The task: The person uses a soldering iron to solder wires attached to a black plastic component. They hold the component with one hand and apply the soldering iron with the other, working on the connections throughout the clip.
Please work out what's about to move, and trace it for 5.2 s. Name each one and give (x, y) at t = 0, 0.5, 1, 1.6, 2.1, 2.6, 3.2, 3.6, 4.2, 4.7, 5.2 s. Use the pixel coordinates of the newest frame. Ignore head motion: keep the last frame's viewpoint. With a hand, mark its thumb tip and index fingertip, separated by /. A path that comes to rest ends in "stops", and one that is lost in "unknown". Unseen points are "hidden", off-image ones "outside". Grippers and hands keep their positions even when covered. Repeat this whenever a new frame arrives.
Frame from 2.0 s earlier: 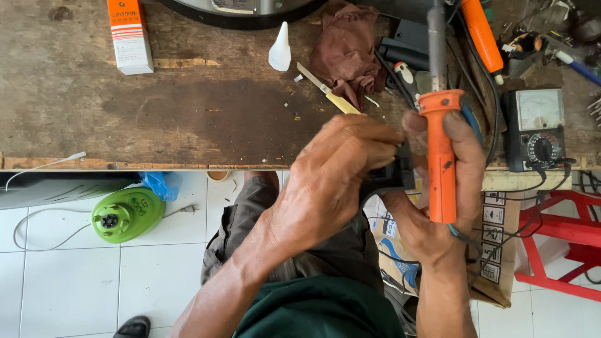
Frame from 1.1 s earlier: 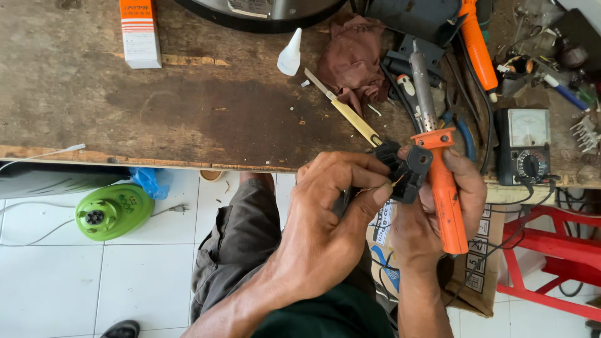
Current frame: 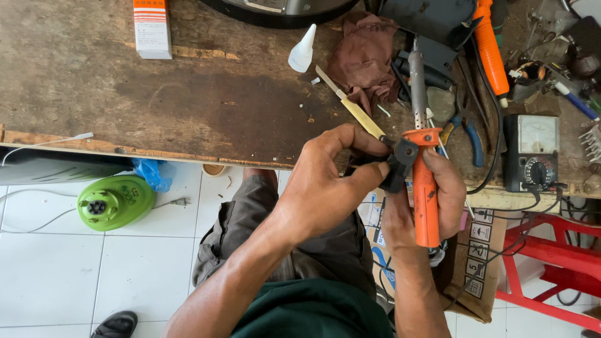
orange-handled soldering iron: (424, 147) (423, 142) (424, 142) (425, 139) (424, 136) (429, 137) (435, 138) (436, 141) (427, 141) (424, 139) (425, 136)
black plastic component: (394, 164) (396, 158) (399, 159) (402, 157) (404, 155) (404, 158) (410, 159) (412, 162) (406, 164) (401, 161) (402, 158)
short yellow-green wire: hidden hidden hidden hidden hidden hidden (415, 173) (416, 179) (389, 174) (369, 170) (370, 164)
left hand: (381, 167)/(383, 157) (379, 164)/(375, 167) (381, 173)/(385, 178) (380, 163)/(381, 166) (381, 158)/(388, 168) (386, 172)/(397, 175) (406, 189)/(415, 182) (405, 192)/(412, 180) (394, 176)/(391, 175) (381, 175)/(380, 184) (385, 173)/(388, 176)
right hand: (399, 170)/(431, 159) (399, 164)/(430, 154) (400, 169)/(431, 154) (398, 161)/(433, 147) (399, 154)/(429, 143) (405, 162)/(438, 145) (419, 166)/(447, 145) (423, 173)/(449, 150) (404, 165)/(437, 150) (405, 161)/(434, 147) (408, 162)/(434, 143)

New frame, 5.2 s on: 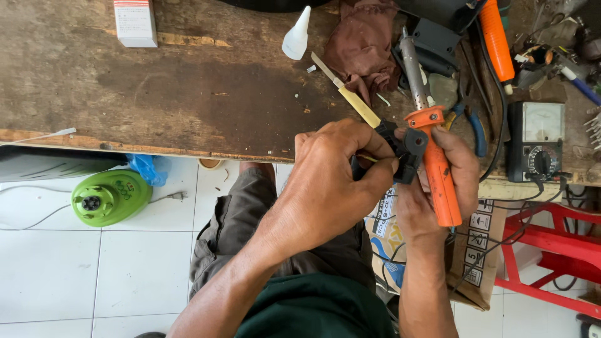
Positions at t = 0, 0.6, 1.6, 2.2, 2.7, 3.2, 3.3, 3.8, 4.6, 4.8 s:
orange-handled soldering iron: (426, 127) (426, 123) (439, 121) (436, 120) (473, 122) (454, 120) (453, 120) (446, 118) stops
black plastic component: (403, 151) (402, 148) (417, 151) (412, 148) (415, 135) (403, 136) (402, 136) (396, 131) (398, 137) (401, 140)
short yellow-green wire: (369, 158) (367, 159) (380, 162) (380, 158) (385, 151) (399, 142) (398, 143) (391, 143) (379, 144) hidden
left hand: (385, 167)/(388, 171) (376, 165)/(386, 166) (405, 163)/(407, 145) (401, 161)/(395, 165) (408, 151)/(401, 155) (394, 150)/(392, 158) (393, 150)/(388, 161) (392, 153)/(394, 151) (388, 144)/(386, 139) (392, 142)/(392, 141)
right hand: (408, 155)/(436, 135) (403, 148)/(440, 129) (412, 154)/(451, 127) (411, 149)/(448, 123) (438, 165)/(489, 130) (426, 156)/(470, 129) (427, 154)/(469, 129) (417, 151)/(463, 127) (416, 153)/(461, 127) (415, 153)/(458, 128)

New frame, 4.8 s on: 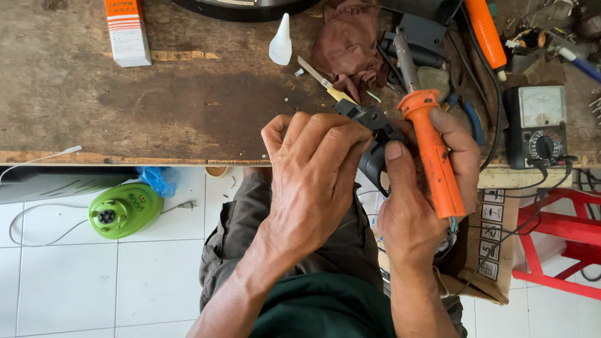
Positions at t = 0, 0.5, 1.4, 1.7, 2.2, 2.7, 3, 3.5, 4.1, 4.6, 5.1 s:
orange-handled soldering iron: (421, 112) (421, 111) (424, 107) (423, 108) (414, 115) (415, 117) (414, 112) (406, 103) (394, 102) (400, 103) (398, 101)
left hand: (366, 137)/(367, 135) (363, 139)/(369, 140) (378, 149)/(379, 148) (375, 150)/(382, 151) (366, 149)/(377, 156) (362, 152)/(378, 160) (363, 141)/(368, 150) (361, 143)/(363, 149) (356, 137)/(351, 144) (363, 142)/(356, 151) (364, 138)/(351, 154)
right hand: (393, 145)/(433, 118) (393, 147)/(433, 118) (397, 146)/(431, 111) (403, 151)/(425, 109) (405, 158)/(416, 117) (404, 159)/(416, 123) (397, 148)/(422, 118) (391, 144)/(416, 110) (368, 147)/(399, 107) (374, 140)/(405, 109) (375, 140)/(407, 106)

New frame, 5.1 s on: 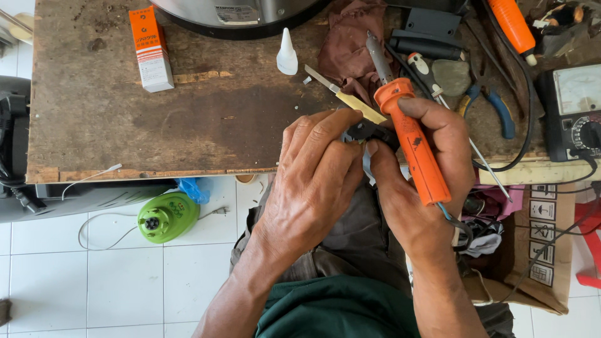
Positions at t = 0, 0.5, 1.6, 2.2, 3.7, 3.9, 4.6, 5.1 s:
orange-handled soldering iron: (397, 102) (458, 128) (407, 102) (405, 105) (401, 106) (399, 105) (403, 104) (458, 121)
left hand: (360, 143)/(348, 159) (345, 136)/(338, 150) (349, 142)/(343, 157) (356, 147)/(341, 159) (357, 153)/(355, 159) (357, 149)/(353, 159) (361, 153)/(357, 158) (351, 144)/(351, 153)
right hand: (377, 143)/(405, 107) (443, 175)/(477, 144) (371, 139)/(404, 114) (367, 142)/(401, 118) (379, 152)/(404, 119) (378, 148)/(403, 117) (376, 145)/(405, 116) (434, 169)/(465, 139)

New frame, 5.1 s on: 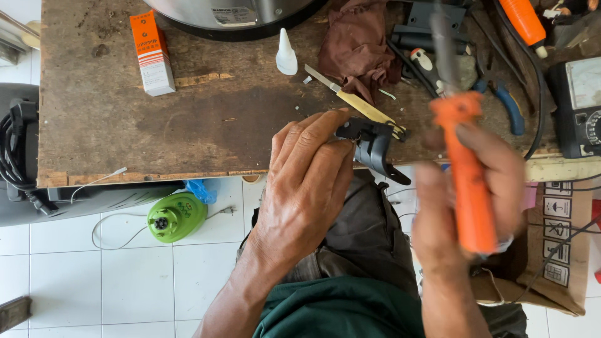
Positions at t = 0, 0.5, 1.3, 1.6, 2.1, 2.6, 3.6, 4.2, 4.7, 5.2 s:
orange-handled soldering iron: (458, 120) (445, 261) (407, 253) (410, 253) (511, 281) (414, 258) (419, 255) (418, 254) (418, 249) (425, 267)
black plastic component: (373, 141) (375, 139) (376, 141) (376, 142) (373, 146) (370, 150) (372, 148) (371, 147) (370, 145) (366, 157)
left hand: (348, 146)/(347, 155) (351, 147)/(353, 155) (351, 149)/(351, 157) (349, 150)/(351, 157) (347, 154)/(348, 163) (341, 160)/(346, 167) (341, 159)/(347, 167) (342, 159)/(347, 167) (341, 156)/(344, 167) (333, 154)/(331, 158)
right hand: (434, 170)/(466, 139) (447, 285)/(466, 268) (400, 279)/(423, 263) (407, 282)/(428, 262) (505, 243)/(493, 235) (412, 285)/(433, 271) (419, 284)/(437, 269) (417, 282)/(435, 263) (419, 277)/(439, 259) (438, 294)/(448, 271)

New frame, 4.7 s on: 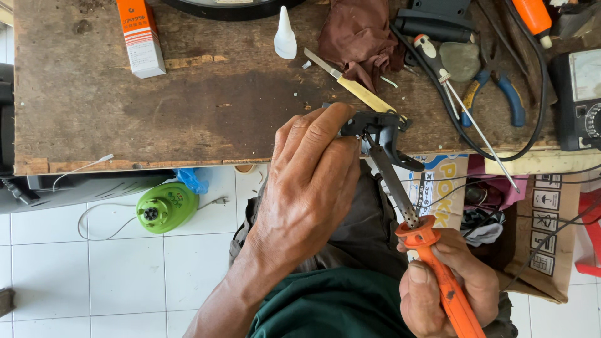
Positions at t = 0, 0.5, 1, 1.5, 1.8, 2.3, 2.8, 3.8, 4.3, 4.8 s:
orange-handled soldering iron: (421, 239) (428, 257) (418, 139) (425, 127) (415, 130) (391, 131) (392, 131) (394, 121) (426, 129) (421, 132)
black plastic component: (380, 131) (371, 144) (386, 142) (388, 134) (380, 139) (359, 136) (358, 135) (364, 130) (376, 128) (376, 130)
short yellow-green wire: hidden hidden hidden (368, 165) (358, 162) (342, 155) (344, 137) hidden hidden hidden
left hand: (349, 142)/(352, 154) (336, 141)/(335, 145) (367, 150)/(362, 149) (351, 145)/(349, 91) (350, 143)/(366, 105) (355, 155)/(338, 151) (338, 146)/(344, 144) (343, 137)/(346, 137) (359, 137)/(361, 136) (357, 140)/(359, 138)
right hand: (422, 267)/(443, 249) (442, 285)/(452, 261) (373, 160)/(392, 154) (387, 158)/(428, 146) (373, 163)/(418, 149) (358, 166)/(395, 150) (353, 165)/(393, 149) (353, 163)/(397, 138) (376, 175)/(429, 138) (377, 173)/(420, 152)

